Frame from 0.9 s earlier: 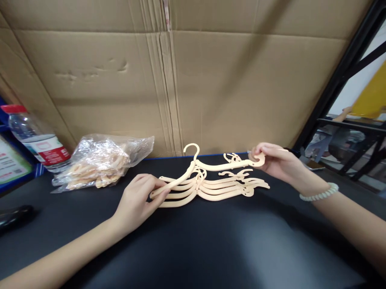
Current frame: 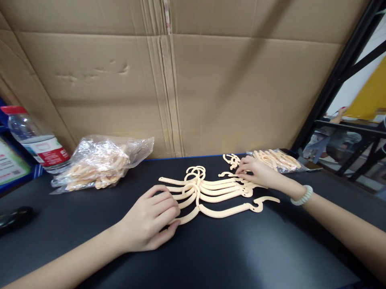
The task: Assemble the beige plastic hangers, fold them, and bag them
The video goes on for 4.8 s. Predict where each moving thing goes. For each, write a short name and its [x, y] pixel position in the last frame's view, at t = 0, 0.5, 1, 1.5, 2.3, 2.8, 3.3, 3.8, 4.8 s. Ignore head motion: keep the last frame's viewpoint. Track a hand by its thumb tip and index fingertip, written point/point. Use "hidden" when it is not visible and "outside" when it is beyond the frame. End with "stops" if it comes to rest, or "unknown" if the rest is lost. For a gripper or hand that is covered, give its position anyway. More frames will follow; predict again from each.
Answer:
beige plastic hanger: [198, 206] [198, 207] [199, 207] [193, 190] [192, 192] [192, 192] [192, 192] [192, 192] [198, 174]
beige plastic hanger: [198, 194] [198, 194] [199, 195] [194, 184] [193, 184] [193, 184] [193, 184] [193, 184] [198, 170]
beige plastic hanger: [198, 189] [198, 189] [198, 188] [194, 179] [193, 179] [193, 179] [193, 179] [193, 179] [199, 167]
beige plastic hanger: [198, 184] [198, 184] [198, 184] [194, 175] [193, 175] [193, 175] [193, 175] [193, 175] [199, 164]
beige plastic hanger: [198, 180] [198, 180] [198, 179] [195, 172] [195, 171] [195, 171] [195, 171] [195, 171] [199, 162]
beige curved hanger end piece: [230, 174] [239, 164] [238, 163] hidden hidden hidden hidden hidden hidden
left hand: [174, 216]/[180, 220] [175, 217]/[181, 221] [193, 242]/[197, 207] [187, 220]/[194, 189] [184, 219]/[193, 195] [184, 221]/[193, 196] [184, 219]/[193, 196] [184, 220]/[193, 196] [180, 205]/[187, 189]
right hand: [238, 174]/[237, 177] [244, 161]/[243, 160] [225, 219]/[217, 188] [227, 179]/[221, 170] [222, 159]/[222, 156] [218, 167]/[212, 166] [220, 168]/[214, 170] [226, 154]/[227, 153] [226, 172]/[219, 165]

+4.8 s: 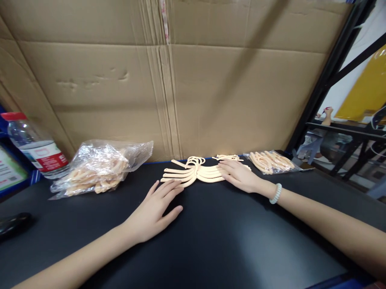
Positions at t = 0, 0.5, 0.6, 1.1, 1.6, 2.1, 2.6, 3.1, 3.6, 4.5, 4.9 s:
beige plastic hanger: [197, 176] [196, 178] [196, 178] [196, 178] [196, 178] [196, 178] [195, 179] [201, 174] [211, 181] [220, 170] [222, 169]
beige curved hanger end piece: hidden hidden hidden [228, 157] [228, 154] [177, 200] [173, 200] [165, 201] [158, 194] [163, 203] [163, 181]
left hand: [180, 206]/[186, 191] [180, 212]/[190, 211] [179, 212]/[190, 211] [179, 211]/[190, 211] [179, 213]/[190, 212] [190, 199]/[192, 197] [183, 192]/[190, 197] [168, 183]/[172, 205] [175, 197]/[162, 196] [177, 195]/[175, 194] [172, 189]/[168, 197]
right hand: [223, 174]/[217, 167] [243, 160]/[235, 161] [241, 163]/[233, 163] [240, 165]/[231, 163] [241, 157]/[232, 157] [203, 213]/[189, 204] [218, 184]/[213, 182] [222, 181]/[222, 183] [226, 188]/[221, 187] [231, 181]/[228, 179] [232, 179]/[229, 178]

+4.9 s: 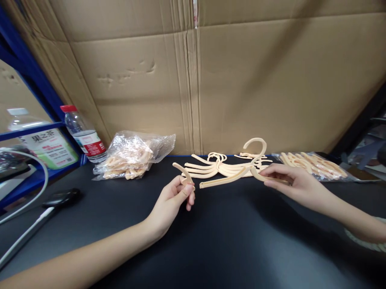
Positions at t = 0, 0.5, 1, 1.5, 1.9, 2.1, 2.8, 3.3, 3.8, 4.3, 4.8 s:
beige plastic hanger: [250, 168] [248, 169] [249, 169] [250, 174] [252, 177] [253, 178] [251, 181] [248, 182] [242, 166] [239, 167] [228, 192]
beige curved hanger end piece: [186, 174] [192, 171] [184, 174] [184, 178] [186, 177] [186, 176] [187, 177] [184, 175] [179, 174] [174, 191] [161, 214]
left hand: [196, 184]/[191, 190] [195, 183]/[187, 188] [198, 187]/[194, 187] [199, 187]/[196, 191] [200, 186]/[194, 192] [199, 185]/[193, 193] [201, 189]/[198, 194] [199, 189]/[194, 194] [195, 181]/[194, 183] [215, 245]/[229, 249] [210, 233]/[219, 232]
right hand: [263, 180]/[259, 178] [263, 181]/[259, 179] [264, 182]/[259, 179] [264, 183]/[258, 179] [265, 183]/[259, 180] [265, 184]/[258, 180] [263, 185]/[257, 182] [261, 188]/[255, 186] [260, 185]/[254, 180] [258, 187]/[250, 184] [253, 201]/[250, 205]

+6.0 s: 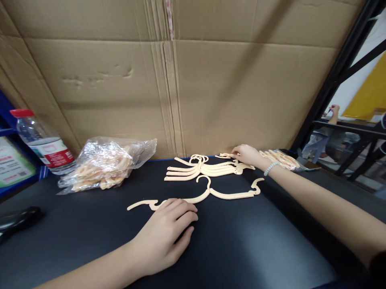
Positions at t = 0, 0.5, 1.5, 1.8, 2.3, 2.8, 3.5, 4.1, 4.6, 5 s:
beige plastic hanger: [200, 172] [200, 172] [200, 172] [200, 172] [222, 158] [229, 169] [229, 174] stops
beige curved hanger end piece: [229, 155] [228, 148] [188, 204] [183, 199] [167, 190] [160, 185] [162, 188] [159, 187] [160, 187] [162, 188]
left hand: [189, 227]/[200, 224] [189, 227]/[200, 224] [199, 211]/[192, 219] [196, 208]/[190, 212] [186, 197]/[182, 195] [176, 187]/[171, 193] [175, 190]/[172, 197] stops
right hand: [233, 155]/[234, 156] [232, 148]/[232, 151] [214, 174]/[208, 174] [218, 173]/[219, 175] [237, 172]/[232, 167] [241, 178]/[235, 175] [241, 179]/[234, 177] [243, 180]/[235, 179] stops

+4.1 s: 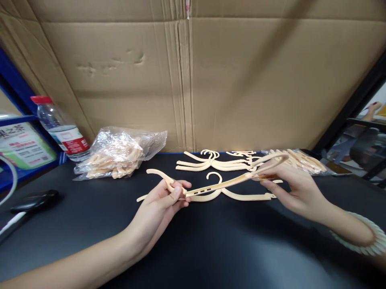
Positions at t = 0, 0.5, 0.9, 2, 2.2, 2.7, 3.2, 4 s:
beige plastic hanger: [252, 174] [251, 172] [250, 175] [237, 172] [239, 162] [224, 186] [221, 189] [225, 186]
beige curved hanger end piece: [168, 181] [170, 181] [172, 183] [161, 182] [161, 187] [156, 216] [157, 203] [165, 192]
left hand: [185, 185]/[183, 191] [185, 186]/[181, 194] [188, 187]/[184, 195] [187, 188]/[174, 192] [188, 185]/[180, 192] [212, 274]/[228, 285] [202, 250]/[216, 232] [202, 244]/[218, 225]
right hand: [263, 180]/[254, 179] [264, 178]/[256, 177] [265, 180]/[255, 179] [261, 189]/[246, 180] [261, 183]/[250, 173] [250, 197]/[239, 195] [249, 200]/[239, 195] [254, 191]/[248, 188]

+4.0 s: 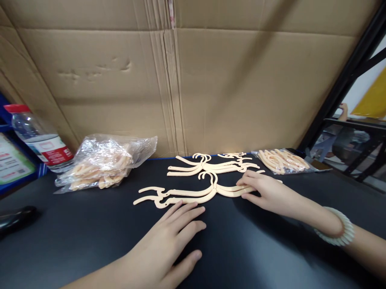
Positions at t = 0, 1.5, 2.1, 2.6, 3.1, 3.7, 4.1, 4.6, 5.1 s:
beige plastic hanger: [202, 169] [202, 169] [202, 169] [202, 169] [202, 169] [203, 169] [203, 170] [226, 154] [230, 168]
beige curved hanger end piece: hidden [230, 156] [230, 156] [229, 156] [185, 211] [173, 201] [169, 201] [150, 183] [152, 182]
left hand: [193, 251]/[209, 230] [194, 253]/[211, 233] [194, 256]/[209, 235] [195, 250]/[208, 230] [197, 213]/[197, 220] [190, 205]/[187, 211] [192, 207]/[185, 209] [172, 187]/[169, 193] [171, 188]/[166, 195]
right hand: [244, 192]/[239, 190] [249, 169]/[244, 166] [235, 156]/[240, 159] [240, 154]/[240, 160] [208, 216]/[202, 214] [232, 172]/[231, 173] [228, 171]/[228, 172] [246, 170]/[243, 169] [246, 175]/[243, 174]

